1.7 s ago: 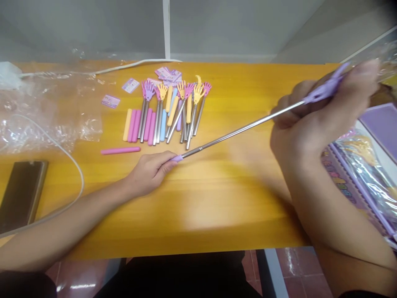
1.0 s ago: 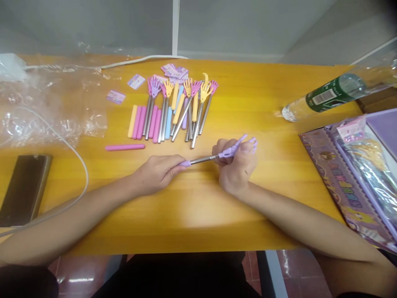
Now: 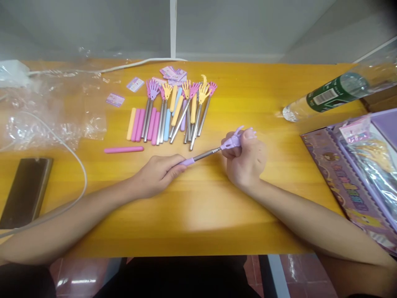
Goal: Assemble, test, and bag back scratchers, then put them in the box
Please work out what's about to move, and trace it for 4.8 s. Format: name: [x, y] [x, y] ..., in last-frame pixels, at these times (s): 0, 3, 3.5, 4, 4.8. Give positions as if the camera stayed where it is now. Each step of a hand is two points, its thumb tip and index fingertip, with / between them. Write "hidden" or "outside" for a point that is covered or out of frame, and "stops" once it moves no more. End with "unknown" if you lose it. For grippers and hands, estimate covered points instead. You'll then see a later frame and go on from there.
purple telescopic back scratcher: [208, 153] [292, 135] [288, 133] [254, 136] [207, 160]

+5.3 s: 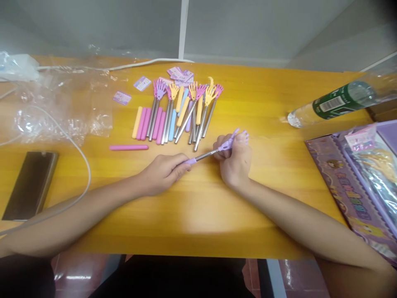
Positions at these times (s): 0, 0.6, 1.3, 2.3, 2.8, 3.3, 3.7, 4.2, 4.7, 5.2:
purple telescopic back scratcher: [206, 155] [206, 153] [205, 151] [241, 154] [234, 193] [233, 194] [239, 191] [239, 191] [240, 186] [240, 182]
left hand: [190, 165]/[187, 173] [190, 168]/[191, 169] [190, 164]/[188, 170] [169, 145]/[174, 149] [100, 137]/[108, 128] [112, 138]/[111, 134] [113, 137]/[108, 120] [107, 131]/[109, 132] [112, 138]/[109, 140] [107, 149]/[111, 144]
right hand: [238, 131]/[229, 155] [239, 126]/[230, 150] [234, 128]/[227, 154] [270, 129]/[248, 157] [226, 213]/[218, 205] [221, 209]/[218, 202] [239, 208]/[227, 203] [241, 207]/[227, 203] [245, 198]/[229, 199] [246, 194]/[230, 194]

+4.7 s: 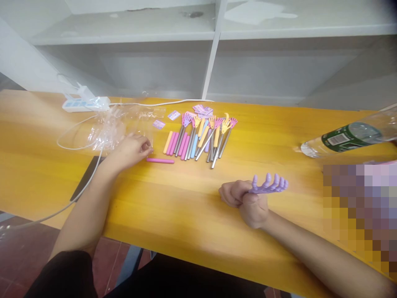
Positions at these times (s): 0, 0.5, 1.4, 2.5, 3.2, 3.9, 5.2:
purple telescopic back scratcher: [250, 192] [250, 189] [249, 188] [235, 174] [242, 166] [238, 163] [214, 173]
clear plastic sleeve bag: [146, 132] [145, 132] [146, 128] [213, 177] [234, 128] [207, 147] [187, 136]
left hand: [151, 150]/[148, 151] [146, 157]/[149, 154] [148, 148]/[153, 141] [224, 225]/[221, 224] [212, 179]/[210, 174] [207, 169]/[208, 151] [200, 161]/[194, 141]
right hand: [252, 197]/[242, 204] [252, 194]/[243, 201] [247, 192]/[242, 200] [214, 173]/[218, 167] [229, 156]/[232, 158] [236, 159]/[226, 151] [220, 184]/[211, 174]

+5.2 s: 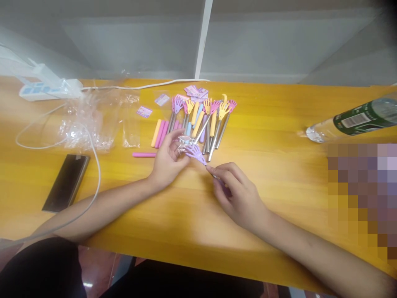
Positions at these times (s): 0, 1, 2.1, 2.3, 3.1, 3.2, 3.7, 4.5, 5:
purple telescopic back scratcher: [210, 169] [204, 167] [200, 157] [202, 154] [203, 146] [203, 146] [203, 146] [205, 149] [205, 150]
clear plastic sleeve bag: [177, 126] [178, 126] [191, 137] [194, 138] [200, 140] [200, 140] [201, 139] [203, 141] [202, 143]
left hand: [193, 156]/[186, 132] [198, 157]/[192, 140] [205, 179]/[212, 162] [206, 184]/[215, 169] [208, 191]/[218, 172] [208, 192]/[218, 173] [205, 179]/[216, 166] [212, 191]/[217, 177] [210, 183]/[216, 178]
right hand: [217, 182]/[206, 171] [206, 191]/[200, 168] [209, 201]/[208, 190] [210, 194]/[211, 188] [207, 180]/[219, 176] [206, 181]/[220, 177] [217, 179]/[214, 171] [213, 183]/[218, 181] [214, 179]/[223, 183]

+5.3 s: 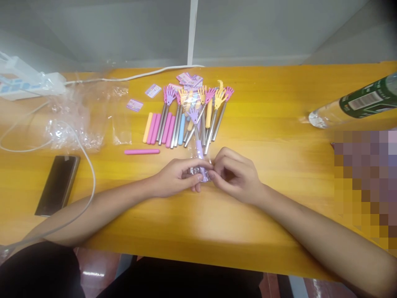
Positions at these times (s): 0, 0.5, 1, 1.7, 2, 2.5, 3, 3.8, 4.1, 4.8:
purple telescopic back scratcher: [199, 144] [199, 143] [201, 145] [201, 143] [204, 149] [217, 179] [209, 199] [211, 202] stops
clear plastic sleeve bag: [196, 137] [196, 135] [200, 138] [199, 134] [204, 141] [214, 170] [204, 189] [207, 193] stops
left hand: [205, 177]/[212, 171] [205, 177]/[211, 149] [203, 172]/[214, 153] [200, 173]/[215, 155] [196, 180]/[218, 180] [200, 205]/[229, 203] [190, 147]/[188, 147] [191, 153]/[189, 135] [191, 155]/[195, 149] [193, 159]/[193, 151]
right hand: [210, 174]/[219, 178] [206, 171]/[218, 168] [207, 175]/[220, 171] [209, 174]/[221, 172] [222, 159]/[228, 159] [219, 148]/[234, 143] [208, 170]/[223, 160] [207, 175]/[222, 164] [207, 176]/[222, 166] [206, 178]/[221, 169]

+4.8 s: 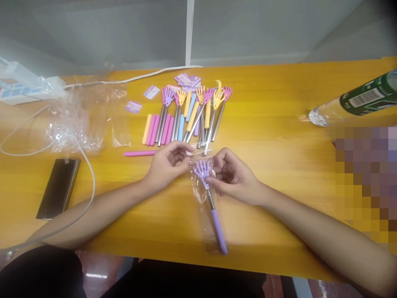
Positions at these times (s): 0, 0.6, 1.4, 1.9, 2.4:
purple telescopic back scratcher: [212, 204] [212, 206] [212, 209] [204, 215] [202, 216]
clear plastic sleeve bag: [207, 197] [207, 199] [207, 202] [200, 210] [199, 211]
left hand: [192, 160]/[192, 152] [190, 151]/[189, 155] [183, 145]/[189, 147] [193, 157]/[192, 153] [192, 157]/[193, 155]
right hand: [206, 179]/[221, 170] [205, 180]/[219, 172] [205, 185]/[200, 183] [180, 109]/[174, 112] [161, 102]/[152, 96]

